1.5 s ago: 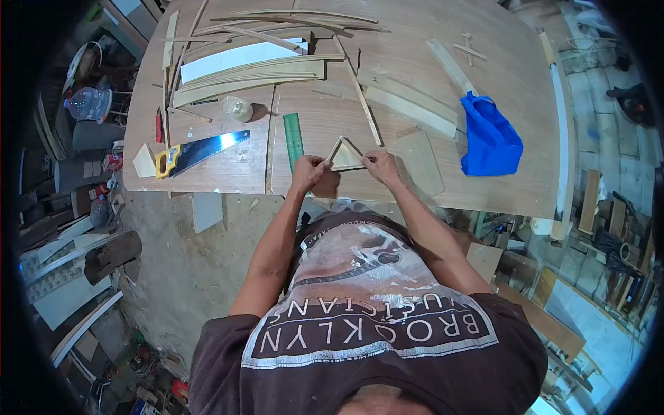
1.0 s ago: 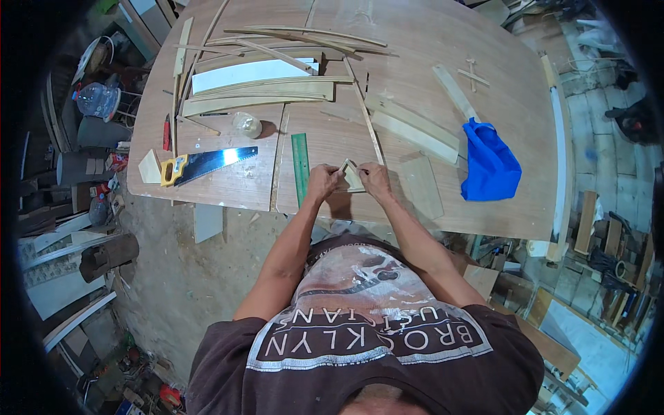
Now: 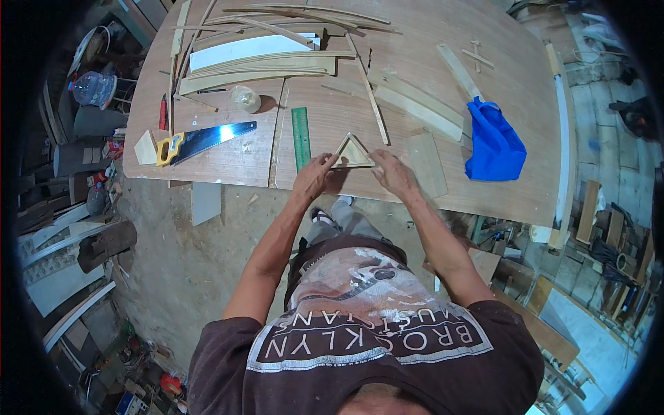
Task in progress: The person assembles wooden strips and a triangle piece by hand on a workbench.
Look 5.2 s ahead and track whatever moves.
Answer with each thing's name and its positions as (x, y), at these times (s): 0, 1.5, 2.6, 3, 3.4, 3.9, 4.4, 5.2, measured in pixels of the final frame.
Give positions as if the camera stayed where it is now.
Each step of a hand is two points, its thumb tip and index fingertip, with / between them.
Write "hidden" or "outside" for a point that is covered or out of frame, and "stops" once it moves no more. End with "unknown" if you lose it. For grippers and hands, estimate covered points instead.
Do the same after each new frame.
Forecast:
left hand: (331, 174)/(336, 157) (328, 174)/(325, 154) (351, 169)/(364, 154) (351, 168)/(364, 153) (352, 169)/(364, 154) (354, 168)/(365, 154) (352, 170)/(357, 151) (347, 157)/(345, 154)
right hand: (376, 172)/(372, 156) (375, 177)/(375, 149) (375, 172)/(373, 140) (387, 181)/(384, 150) (380, 161)/(376, 135) (374, 155)/(367, 133) (362, 154)/(365, 144) (360, 160)/(364, 147)

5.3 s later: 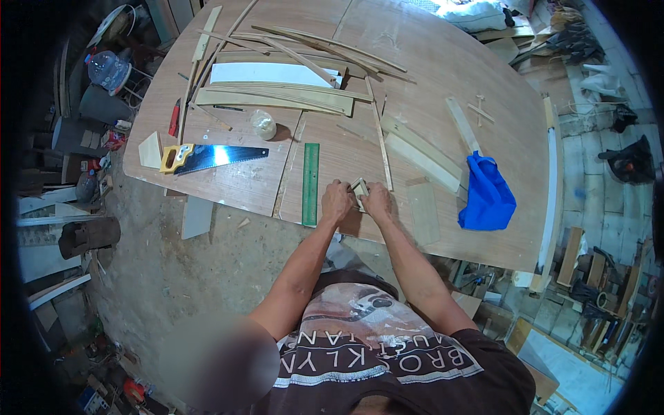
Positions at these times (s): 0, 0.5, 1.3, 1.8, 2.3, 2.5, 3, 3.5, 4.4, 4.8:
left hand: (350, 194)/(348, 190) (349, 194)/(348, 192) (348, 192)/(348, 192) (349, 194)/(347, 191) (348, 194)/(347, 191) (350, 190)/(349, 181) (332, 208)/(334, 195) (331, 205)/(332, 200) (330, 208)/(330, 199) (338, 207)/(340, 196)
right hand: (360, 198)/(366, 187) (360, 198)/(365, 188) (360, 197)/(365, 192) (360, 198)/(366, 178) (358, 197)/(358, 183) (372, 193)/(377, 178) (373, 217)/(377, 206) (372, 214)/(375, 210) (374, 216)/(379, 209) (358, 200)/(378, 173)

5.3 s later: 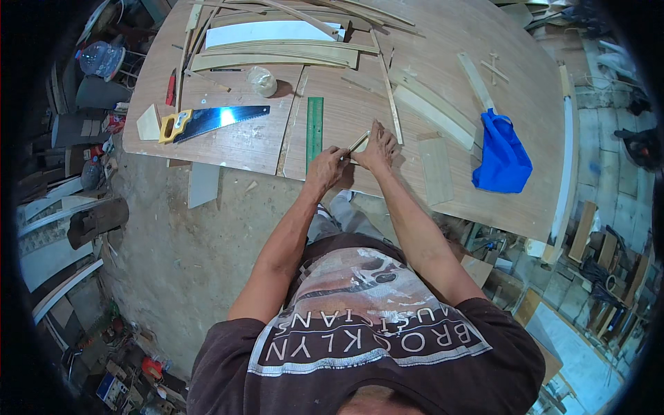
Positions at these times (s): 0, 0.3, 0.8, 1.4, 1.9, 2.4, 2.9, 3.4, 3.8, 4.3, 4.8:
triangular wooden frame: (362, 150) (362, 150) (365, 148) (366, 153) (366, 154) (369, 155) (384, 150) (391, 142) (388, 131) (408, 128) (438, 116)
left hand: (347, 161)/(347, 154) (349, 161)/(349, 157) (347, 163)/(348, 155) (348, 161)/(349, 156) (344, 164)/(340, 145) (356, 161)/(351, 153) (357, 158)/(359, 142) (355, 141)/(360, 132) (367, 113)/(374, 117) (385, 124)/(383, 120) (416, 124)/(411, 116)
right hand: (351, 157)/(377, 120) (354, 152)/(381, 124) (359, 164)/(354, 155) (381, 151)/(382, 147) (378, 171)/(386, 152) (384, 171)/(381, 158) (401, 155)/(402, 149) (398, 161)/(406, 147) (381, 156)/(404, 137) (432, 135)/(431, 130) (438, 125)/(451, 117)

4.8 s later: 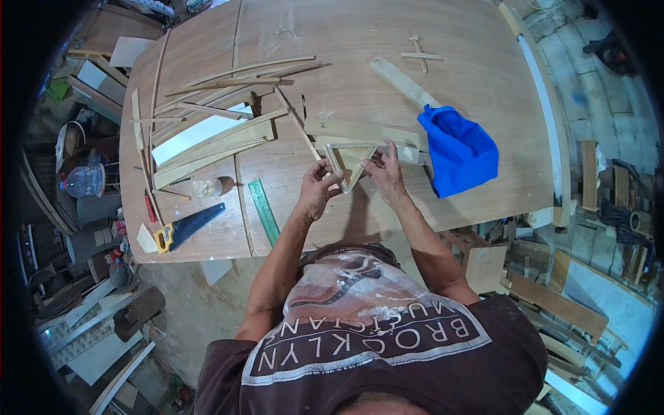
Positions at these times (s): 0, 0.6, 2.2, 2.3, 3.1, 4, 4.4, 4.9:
triangular wooden frame: (350, 163) (358, 124) (355, 86) stops
left hand: (341, 173)/(337, 164) (355, 132)/(347, 130) (286, 202)/(298, 197) (283, 204)/(295, 199) (263, 237)/(282, 231) (286, 195)/(292, 182) (279, 203)/(313, 195) (298, 221)/(302, 191)
right hand: (365, 161)/(384, 140) (383, 135)/(389, 127) (323, 230)/(307, 208) (320, 235)/(304, 210) (295, 267)/(293, 238) (311, 190)/(316, 197) (308, 181)/(319, 159) (324, 174)/(324, 165)

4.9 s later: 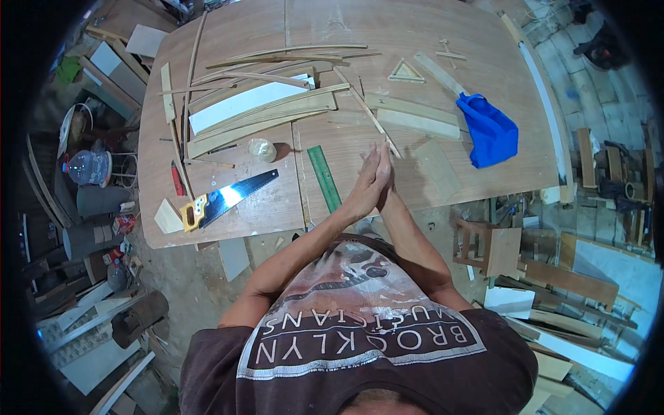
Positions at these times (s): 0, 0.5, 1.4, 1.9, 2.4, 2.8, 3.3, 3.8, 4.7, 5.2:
green ruler: (325, 181) (325, 181) (325, 181) (325, 181) (325, 181) (325, 181) (324, 175) (321, 168) stops
pale flat wooden plank: (419, 122) (419, 122) (419, 122) (419, 122) (419, 122) (419, 122) (419, 122) (420, 123) (363, 181) (372, 184)
rectangular sanding board: (437, 170) (437, 170) (437, 170) (437, 170) (437, 170) (437, 170) (437, 170) (437, 170) (435, 161) (427, 161)
left hand: (386, 168)/(381, 146) (391, 165)/(384, 144) (382, 175)/(375, 157) (388, 176)/(377, 156) (352, 174)/(356, 179) (285, 203)/(293, 218) (336, 199)/(321, 197) (321, 192)/(310, 193) (343, 174)/(339, 175) (355, 175)/(356, 184)
right hand: (397, 135)/(384, 135) (391, 133)/(392, 131) (373, 129)/(376, 127) (385, 122)/(395, 121) (371, 144)/(373, 151) (392, 154)/(397, 156) (388, 154)/(390, 148) (423, 134)/(425, 118) (438, 184)/(440, 168) (448, 160)/(418, 164)

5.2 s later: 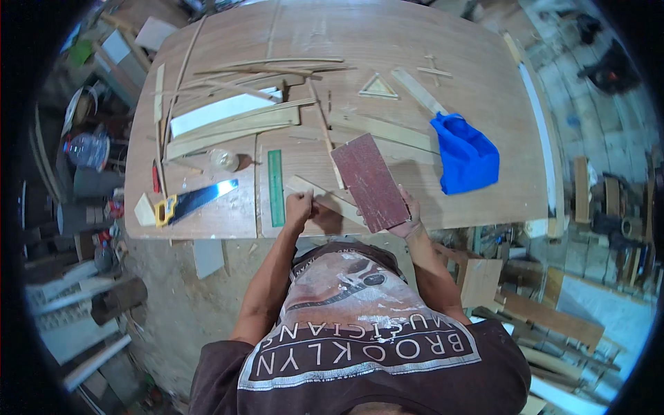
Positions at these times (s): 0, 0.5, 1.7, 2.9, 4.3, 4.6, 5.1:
angular plywood offcut: (144, 211) (144, 211) (146, 208) (145, 275) (151, 279) (159, 261) (212, 208)
left hand: (312, 190)/(315, 199) (268, 201)/(277, 200) (158, 201)/(143, 210) (165, 285)/(171, 276) (157, 275)/(159, 269) (164, 257)/(167, 253) (210, 207)/(217, 206)
right hand: (403, 184)/(370, 185) (379, 195)/(377, 164) (301, 201)/(313, 214) (150, 262)/(139, 243) (162, 254)/(156, 248) (173, 240)/(169, 232) (271, 184)/(275, 187)

